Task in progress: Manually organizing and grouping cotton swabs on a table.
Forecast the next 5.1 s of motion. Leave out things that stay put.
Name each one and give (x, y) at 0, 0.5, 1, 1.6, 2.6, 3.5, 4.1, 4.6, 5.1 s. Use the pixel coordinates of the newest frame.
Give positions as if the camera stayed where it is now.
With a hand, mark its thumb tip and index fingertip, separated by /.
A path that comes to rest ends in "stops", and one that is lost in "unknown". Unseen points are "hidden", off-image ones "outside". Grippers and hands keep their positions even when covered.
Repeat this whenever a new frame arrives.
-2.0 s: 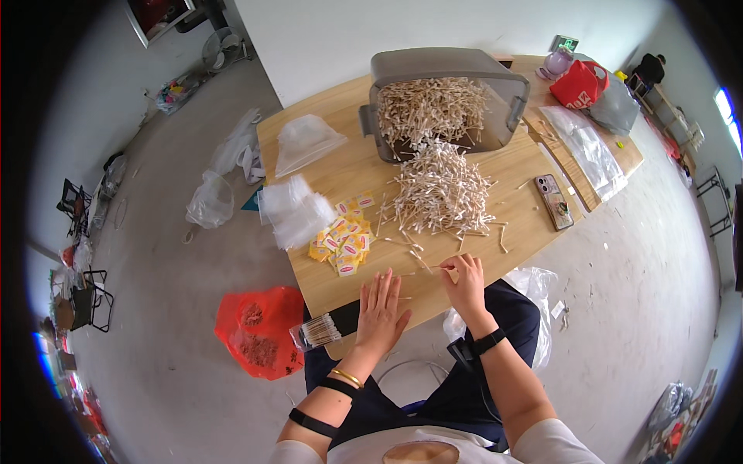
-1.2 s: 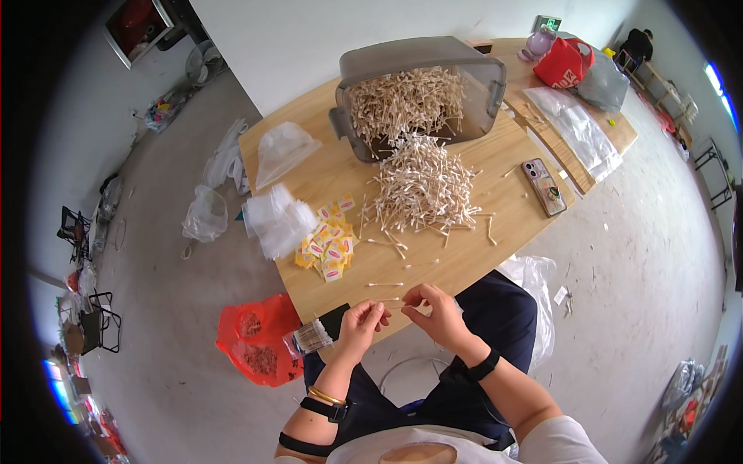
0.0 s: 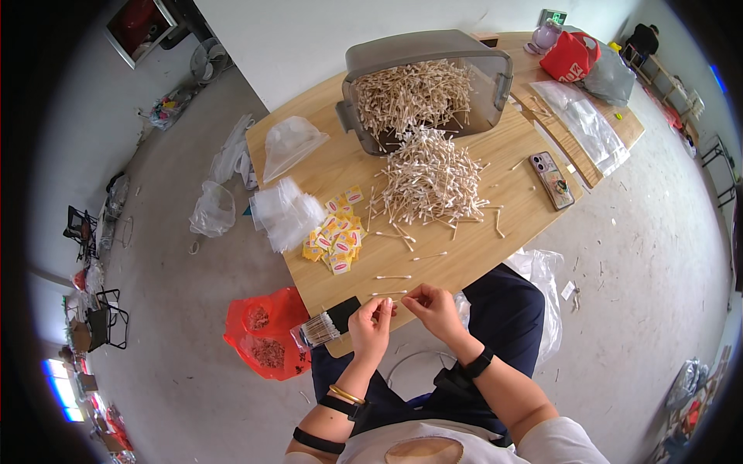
left hand: (389, 299)/(392, 307) (383, 292)/(393, 303) (386, 302)/(392, 305) (281, 335)/(286, 333) (303, 346)/(313, 357) (404, 304)/(383, 271) (400, 302)/(377, 272) (281, 350)/(284, 352) (372, 327)/(358, 301)
right hand: (404, 300)/(408, 301) (404, 295)/(402, 296) (407, 298)/(401, 299) (424, 289)/(417, 287) (356, 329)/(358, 323) (408, 269)/(407, 266) (411, 263)/(412, 261) (394, 323)/(394, 317) (452, 267)/(449, 258)

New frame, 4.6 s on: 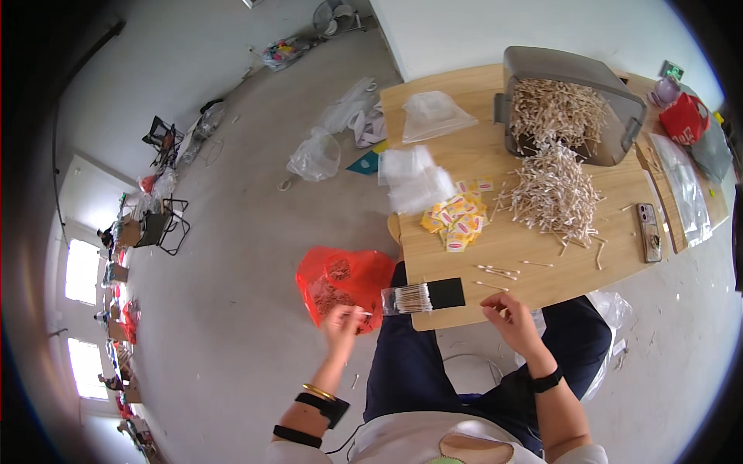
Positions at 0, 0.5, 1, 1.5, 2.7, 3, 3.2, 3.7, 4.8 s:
left hand: (357, 307)/(358, 310) (459, 312)/(457, 283) (497, 309)/(496, 272) (499, 310)/(498, 274) (497, 309)/(496, 272) (502, 270)/(489, 235) (511, 267)/(505, 235) (510, 274)/(513, 250) (501, 281)/(501, 231)
right hand: (484, 314)/(484, 308) (544, 280)/(545, 270) (508, 249)/(505, 240) (497, 224)/(498, 221) (515, 249)/(512, 239) (530, 225)/(525, 214) (534, 228)/(530, 220) (537, 239)/(539, 234) (519, 257)/(521, 252)

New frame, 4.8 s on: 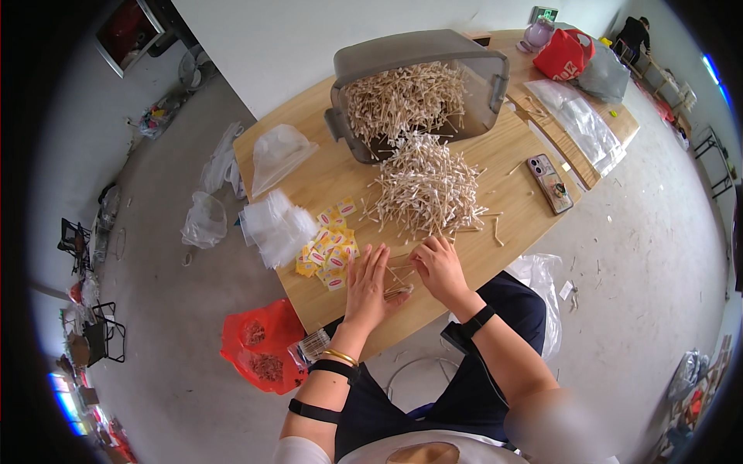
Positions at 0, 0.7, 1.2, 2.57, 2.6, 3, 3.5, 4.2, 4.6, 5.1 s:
left hand: (405, 294)/(384, 246) (403, 299)/(379, 253) (400, 310)/(382, 275) (410, 318)/(384, 281) (410, 316)/(384, 280) (410, 326)/(386, 288) (411, 321)/(387, 284) stops
right hand: (414, 264)/(414, 259) (414, 267)/(410, 259) (400, 274)/(396, 268) (422, 269)/(420, 257) (422, 268)/(420, 257) (422, 269)/(420, 259) (422, 269)/(420, 258) (420, 310)/(423, 307) (431, 334)/(430, 328) (430, 329)/(431, 322)

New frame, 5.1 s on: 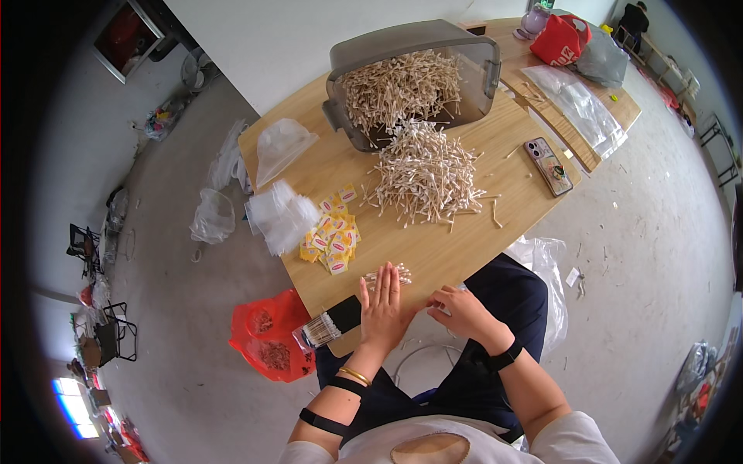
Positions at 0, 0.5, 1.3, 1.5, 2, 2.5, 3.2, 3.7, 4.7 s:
left hand: (417, 305)/(393, 269) (392, 301)/(359, 269) (407, 301)/(377, 266) (401, 301)/(373, 269) (321, 293)/(314, 276) (287, 315)/(322, 295) (392, 348)/(382, 332) (422, 306)/(398, 275) (406, 313)/(379, 281)
right hand: (431, 312)/(432, 306) (416, 303)/(420, 271) (390, 302)/(399, 260) (388, 302)/(397, 260) (392, 303)/(399, 258) (366, 318)/(363, 311) (420, 314)/(421, 310) (452, 258)/(452, 251) (403, 257)/(397, 249)

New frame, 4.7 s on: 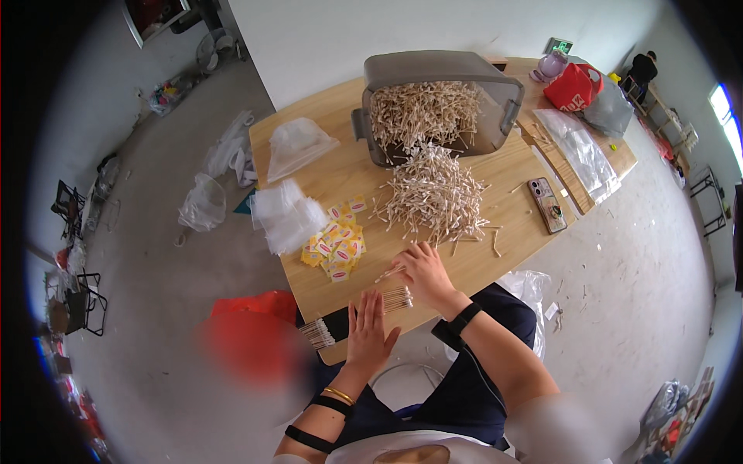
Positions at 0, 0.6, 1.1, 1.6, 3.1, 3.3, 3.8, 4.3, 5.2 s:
wooden cotton swab: (389, 274) (395, 270) (391, 274) (398, 273) (414, 324) (414, 323) (402, 336) (399, 344) hidden
left hand: (399, 329)/(377, 295) (382, 279)/(381, 270) (373, 277)/(371, 273) (379, 268)/(376, 264) (411, 330)/(411, 325) (411, 328)/(410, 324) (404, 341)/(401, 336) (395, 349)/(395, 342) (245, 335)/(244, 330)
right hand: (402, 274)/(398, 266) (411, 273)/(407, 260) (413, 264)/(415, 253) (417, 279)/(420, 277) (420, 328)/(421, 323) (420, 327)/(421, 323) (407, 338)/(413, 334) (407, 343)/(405, 342) (407, 340)/(405, 334)

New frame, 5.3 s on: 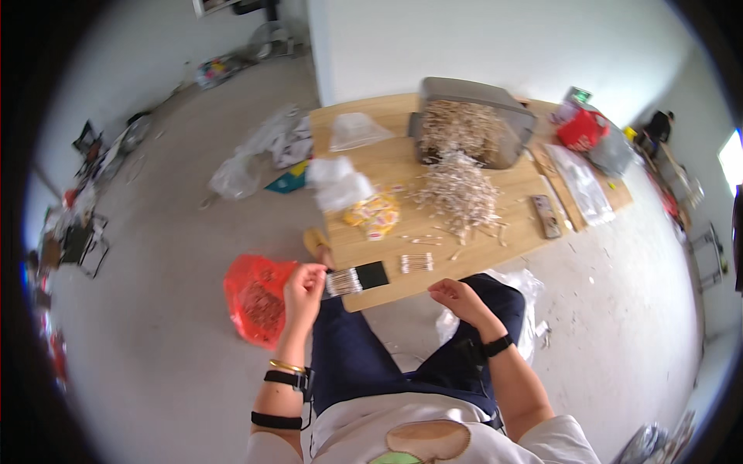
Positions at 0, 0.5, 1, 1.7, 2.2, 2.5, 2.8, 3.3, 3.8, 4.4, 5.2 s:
left hand: (323, 272)/(323, 270) (414, 260)/(416, 245) (419, 249)/(419, 246) (411, 274)/(404, 246) (418, 277)/(410, 243) (418, 278)/(412, 247) (416, 277)/(412, 247) (414, 278)/(410, 250) (415, 278)/(409, 248) (416, 275)/(401, 245) (327, 252)/(368, 241)
right hand: (431, 296)/(432, 291) (465, 272)/(465, 264) (472, 259)/(473, 255) (434, 249)/(431, 241) (438, 248)/(434, 239) (447, 259)/(443, 245) (441, 262)/(440, 247) (436, 261)/(437, 247) (436, 261)/(437, 246) (436, 264)/(439, 247) (406, 274)/(400, 288)

